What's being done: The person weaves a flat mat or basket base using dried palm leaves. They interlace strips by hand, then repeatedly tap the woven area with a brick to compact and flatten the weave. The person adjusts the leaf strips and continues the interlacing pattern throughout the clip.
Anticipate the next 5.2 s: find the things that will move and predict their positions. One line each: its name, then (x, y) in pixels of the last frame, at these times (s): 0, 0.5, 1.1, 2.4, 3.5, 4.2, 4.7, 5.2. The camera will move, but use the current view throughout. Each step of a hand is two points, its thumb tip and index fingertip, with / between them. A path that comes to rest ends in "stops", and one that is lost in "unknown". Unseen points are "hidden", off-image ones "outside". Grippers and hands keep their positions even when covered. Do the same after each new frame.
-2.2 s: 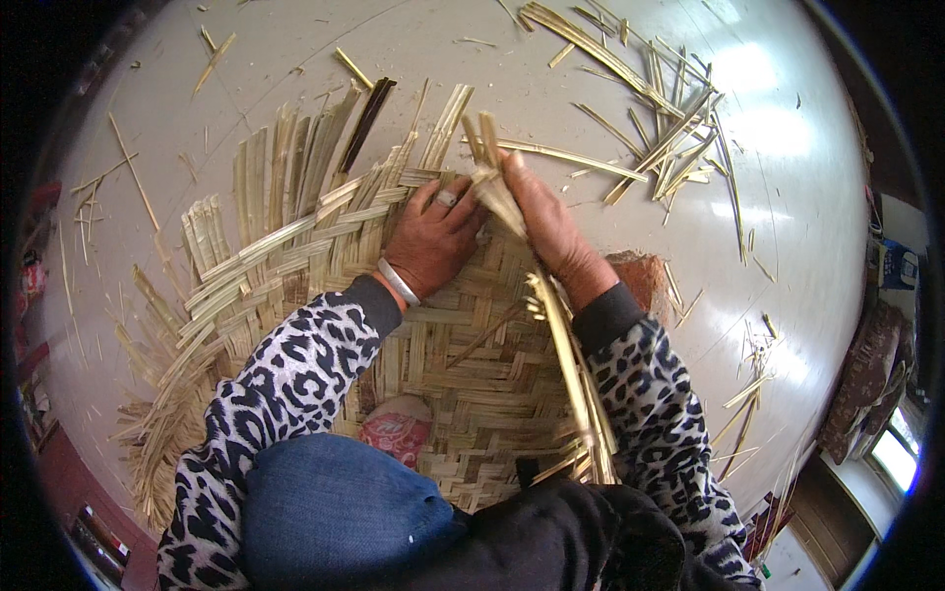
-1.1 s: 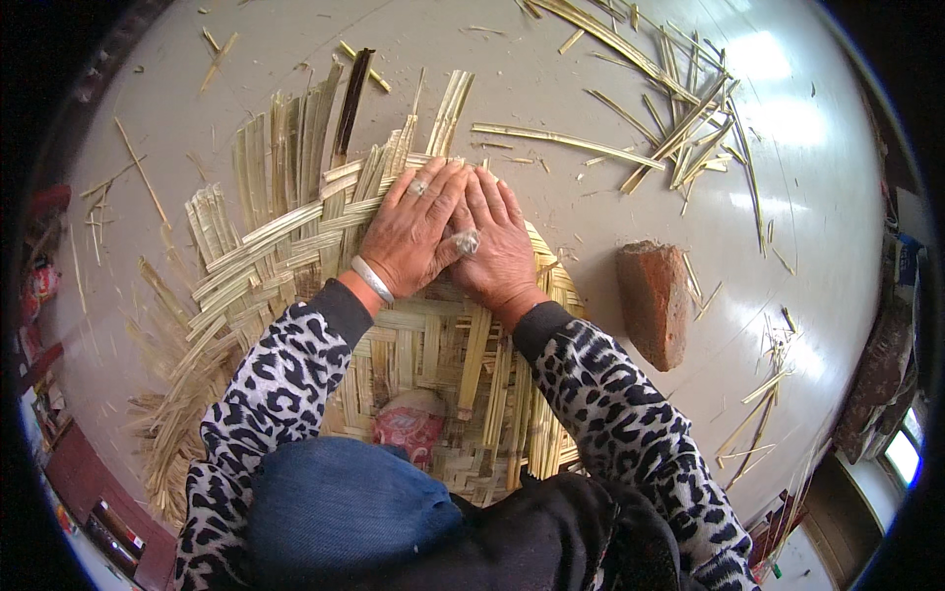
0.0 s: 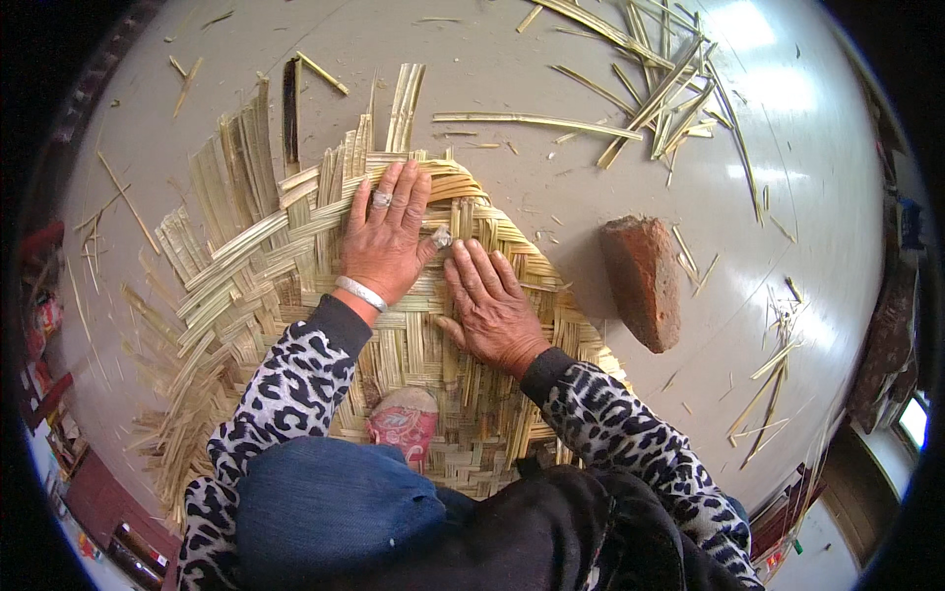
reddish-brown brick: (641, 281) (616, 239) (575, 181) (533, 163) (598, 198) stops
left hand: (439, 235)/(425, 172) (434, 229)/(422, 170) (438, 230)/(424, 169) (439, 231)/(432, 169) (284, 155)/(300, 118) (399, 124)/(423, 142) (492, 256)/(457, 158) (440, 245)/(451, 151)
right hand: (439, 321)/(450, 260) (573, 310)/(605, 242) (535, 248)/(600, 150) (540, 194)/(585, 118) (426, 226)/(443, 175) (419, 236)/(440, 177) (441, 244)/(449, 211) (442, 250)/(456, 203)

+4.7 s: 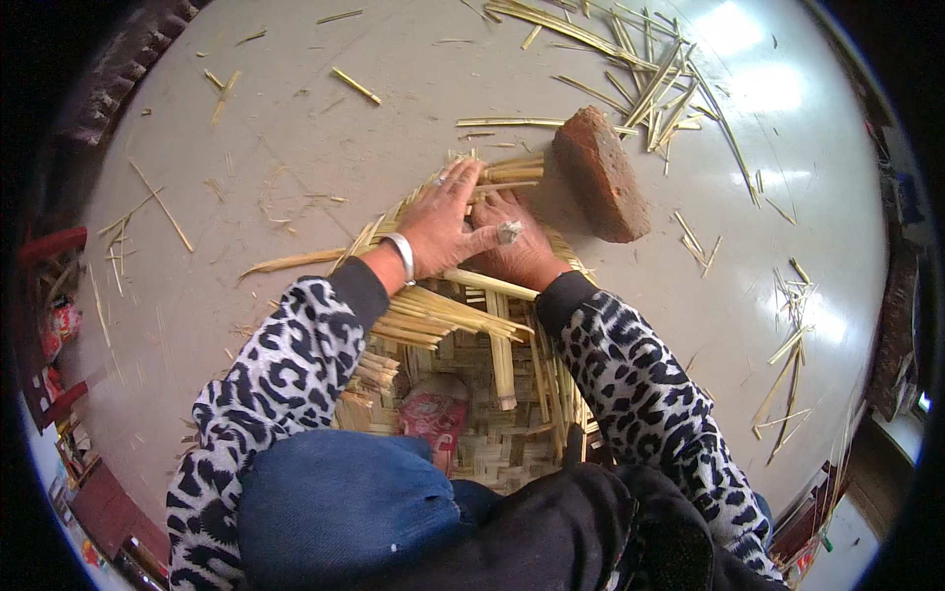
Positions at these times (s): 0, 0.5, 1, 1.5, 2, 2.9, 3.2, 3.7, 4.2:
woven palm-leaf mat: (436, 332) (441, 328) (450, 328) (452, 330) (456, 331) (466, 339) (469, 340) (465, 342) (461, 334)
left hand: (510, 241)/(473, 160) (462, 236)/(467, 154) (448, 202)/(478, 163) (452, 205)/(485, 167) (460, 200)/(489, 170) (458, 216)/(493, 194) (467, 230)/(494, 206) (482, 238)/(493, 197) (420, 183)/(429, 163)
right hand: (462, 239)/(468, 210) (463, 243)/(474, 201) (474, 233)/(482, 219) (511, 231)/(504, 201) (509, 192)/(514, 189) (530, 158)/(529, 168) (518, 163)/(520, 171) (455, 266)/(495, 196) (461, 277)/(483, 205)

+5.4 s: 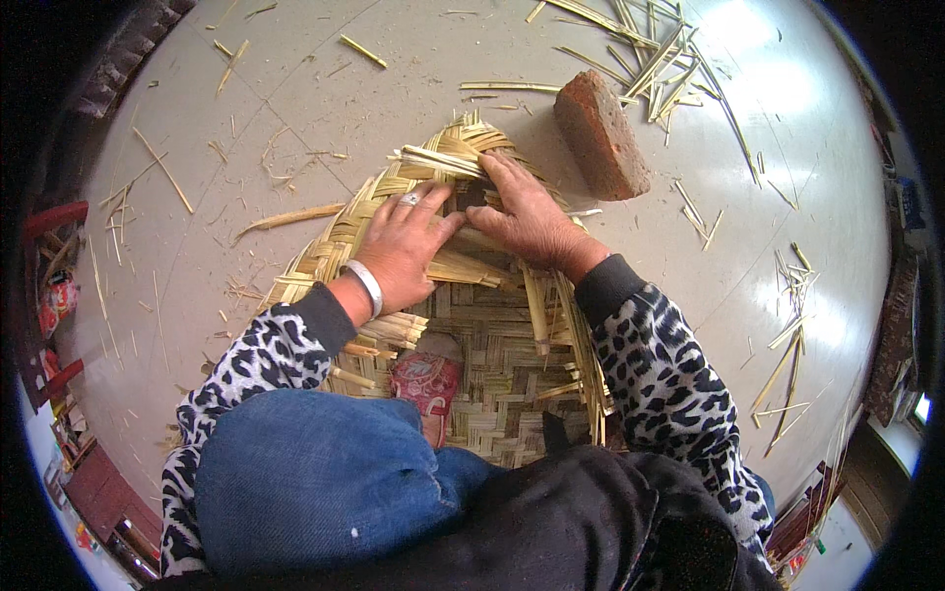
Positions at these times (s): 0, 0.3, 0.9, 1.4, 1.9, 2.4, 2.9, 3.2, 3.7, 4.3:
left hand: (426, 270)/(458, 212) (432, 238)/(458, 204) (433, 234)/(459, 205) (429, 225)/(444, 190) (407, 187)/(418, 169) (402, 180)/(414, 151) (437, 230)/(415, 144) (422, 238)/(428, 178) (413, 235)/(443, 195) (398, 182)/(406, 166)

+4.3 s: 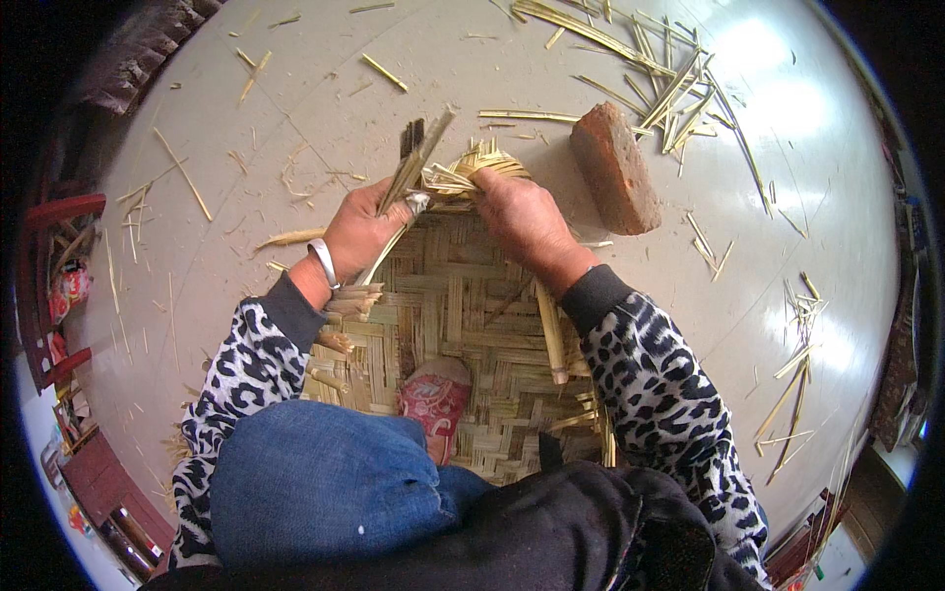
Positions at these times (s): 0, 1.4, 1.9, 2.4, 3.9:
left hand: (414, 206)/(423, 189) (433, 239)/(447, 207) (434, 257)/(465, 224) (430, 263)/(465, 225) (444, 253)/(484, 240)
right hand: (483, 198)/(481, 189) (468, 233)/(474, 226) (471, 277)/(468, 238) (472, 281)/(464, 240) (527, 310)/(510, 254)

